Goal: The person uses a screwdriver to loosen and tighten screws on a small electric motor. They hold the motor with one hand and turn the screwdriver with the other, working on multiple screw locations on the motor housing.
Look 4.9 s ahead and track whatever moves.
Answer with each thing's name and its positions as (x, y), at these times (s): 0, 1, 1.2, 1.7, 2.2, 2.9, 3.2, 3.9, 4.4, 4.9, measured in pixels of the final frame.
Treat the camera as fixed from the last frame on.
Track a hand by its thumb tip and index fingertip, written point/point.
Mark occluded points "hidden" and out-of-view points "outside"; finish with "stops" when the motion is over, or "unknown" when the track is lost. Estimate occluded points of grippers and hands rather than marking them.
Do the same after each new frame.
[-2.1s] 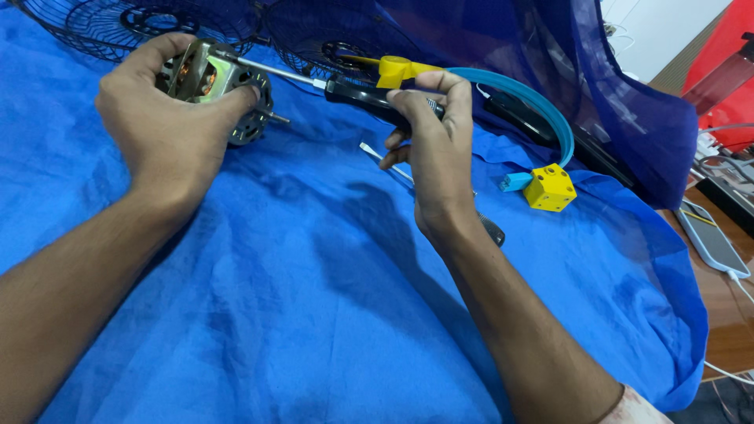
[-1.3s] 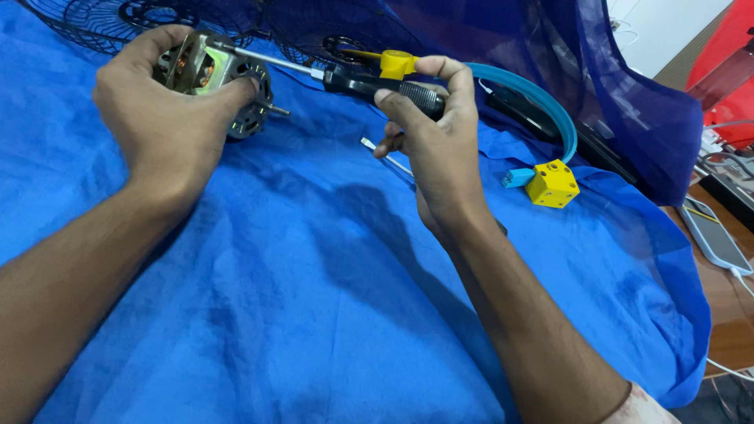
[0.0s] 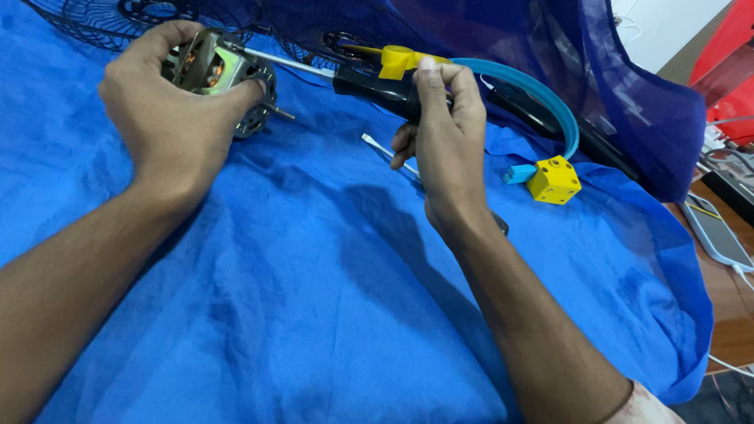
left hand: (256, 78)/(213, 40) (251, 71)/(203, 37) (248, 75)/(204, 49) (252, 74)/(208, 47) (256, 77)/(216, 49) (248, 86)/(212, 41) (248, 86)/(203, 37) (251, 77)/(199, 38) stops
right hand: (424, 60)/(413, 76) (404, 67)/(397, 85) (400, 85)/(403, 90) (400, 67)/(419, 64) (418, 65)/(410, 80) (423, 59)/(435, 56) (402, 79)/(418, 69) (387, 87)/(423, 55) (411, 67)/(402, 72) (394, 91)/(420, 66)

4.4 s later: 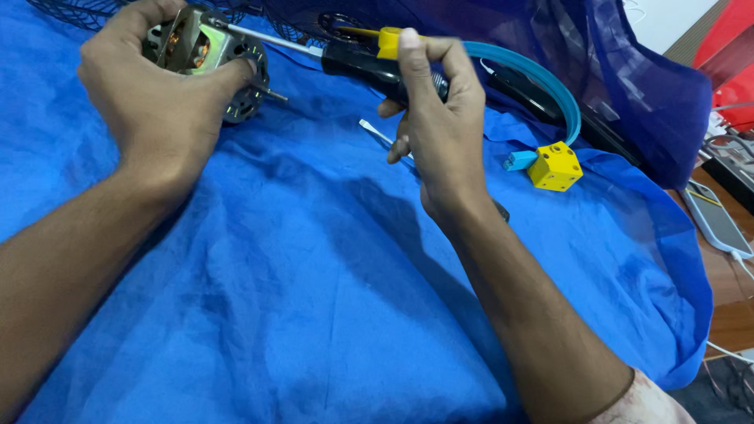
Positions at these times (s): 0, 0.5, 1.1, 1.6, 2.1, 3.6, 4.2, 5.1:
right hand: (408, 49)/(398, 55) (390, 74)/(417, 48) (406, 58)/(403, 62) (396, 69)/(425, 40) (402, 56)/(398, 62) (395, 55)/(407, 52) (402, 71)/(417, 50) (406, 43)/(420, 32)

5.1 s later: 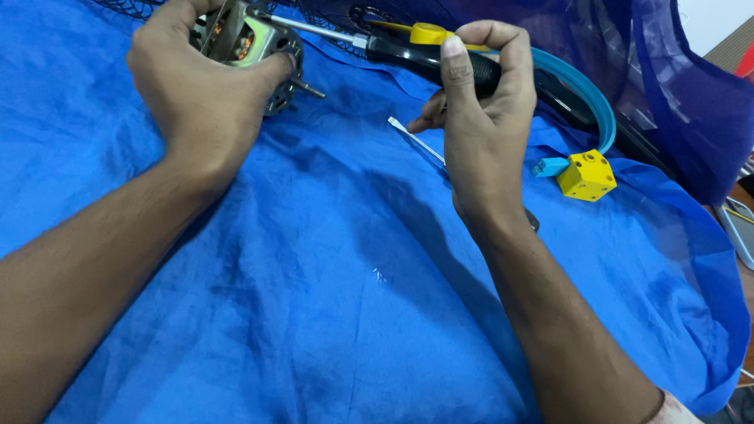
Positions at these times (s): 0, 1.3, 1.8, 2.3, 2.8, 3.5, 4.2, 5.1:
black-handled screwdriver: (389, 51) (387, 53) (381, 67) (378, 63) (387, 51) (390, 69) (384, 60) (379, 61)
left hand: (281, 56)/(230, 13) (283, 56)/(234, 5) (287, 45)/(231, 8) (286, 44)/(236, 5) (283, 44)/(234, 3) (282, 62)/(248, 17) (288, 53)/outside (279, 49)/outside
right hand: (448, 44)/(461, 33) (444, 49)/(461, 33) (445, 54)/(446, 55) (431, 86)/(455, 55) (431, 65)/(460, 45) (440, 83)/(459, 66) (423, 76)/(453, 51) (439, 51)/(448, 60)

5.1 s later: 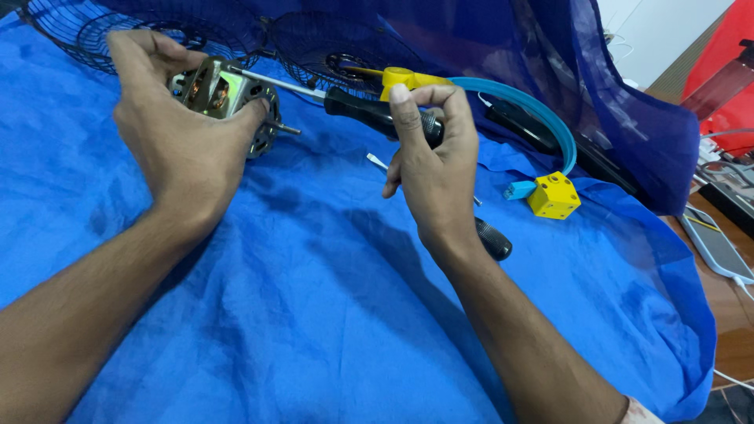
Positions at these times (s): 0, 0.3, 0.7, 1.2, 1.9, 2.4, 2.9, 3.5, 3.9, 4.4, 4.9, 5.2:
black-handled screwdriver: (346, 105) (350, 98) (352, 97) (345, 114) (343, 114) (348, 117) (355, 109) (352, 111) (352, 109) (348, 112) (356, 129) (359, 111)
left hand: (255, 100)/(172, 59) (258, 100)/(176, 54) (261, 104)/(188, 67) (256, 102)/(181, 62) (257, 105)/(187, 68) (264, 107)/(195, 73) (262, 104)/(200, 75) (260, 107)/(201, 85) (264, 101)/(200, 80) (257, 105)/(199, 80) (267, 112)/(207, 85) (263, 110)/(206, 86)
right hand: (400, 93)/(410, 99) (398, 89)/(417, 83) (399, 85)/(426, 77) (414, 94)/(394, 135) (396, 107)/(394, 110) (375, 124)/(397, 103) (384, 134)/(408, 98) (390, 113)/(398, 95) (393, 108)/(412, 85) (399, 115)/(400, 109) (409, 117)/(389, 144) (394, 121)/(410, 99)

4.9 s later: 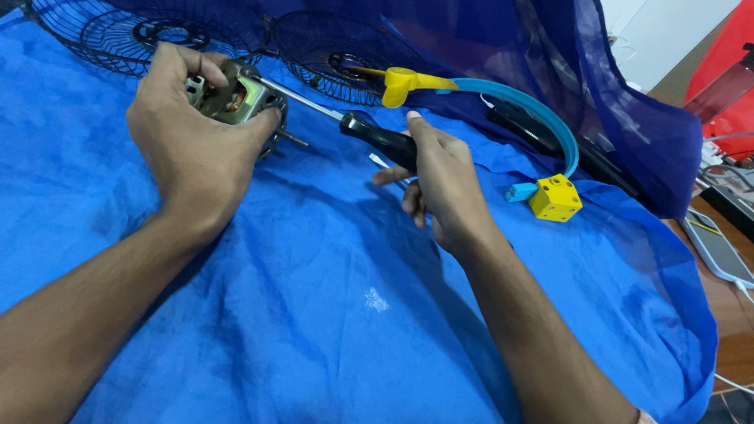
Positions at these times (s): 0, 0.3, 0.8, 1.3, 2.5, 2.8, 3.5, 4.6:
black-handled screwdriver: (359, 128) (364, 110) (360, 118) (360, 118) (365, 117) (356, 121) (356, 125) (366, 121)
left hand: (271, 110)/(212, 82) (267, 108)/(211, 83) (268, 108)/(212, 84) (270, 105)/(211, 85) (267, 111)/(217, 88) (268, 102)/(212, 85) (264, 110)/(211, 72) (214, 67)/(223, 64)
right hand: (414, 116)/(392, 143) (399, 120)/(414, 99) (396, 133)/(404, 114) (401, 116)/(411, 98) (394, 127)/(414, 94) (411, 101)/(392, 136) (395, 120)/(393, 131) (419, 112)/(403, 134)

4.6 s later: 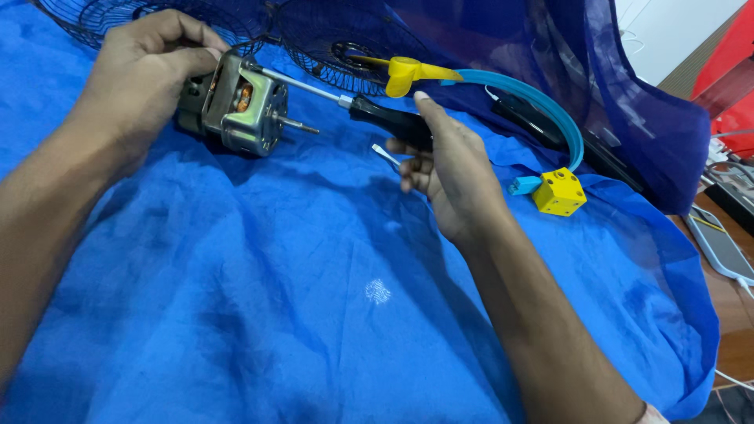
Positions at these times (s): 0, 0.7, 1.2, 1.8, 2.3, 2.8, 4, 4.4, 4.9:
black-handled screwdriver: (369, 112) (368, 113) (371, 94) (371, 92) (366, 91) (369, 98) (382, 77) (378, 88) (372, 88)
left hand: (215, 55)/(224, 51) (208, 54)/(221, 52) (205, 51)/(215, 48) (202, 59)/(212, 55) (195, 62)/(203, 62) (200, 60)/(208, 58) (211, 61)/(216, 52) (206, 59)/(210, 51) (197, 55)/(202, 50)
right hand: (423, 103)/(406, 126) (428, 105)/(417, 97) (429, 93)/(428, 98) (444, 85)/(437, 92) (447, 88)/(445, 94) (461, 85)/(440, 99) (476, 74)/(468, 65) (472, 88)/(459, 79) (462, 89)/(449, 96)

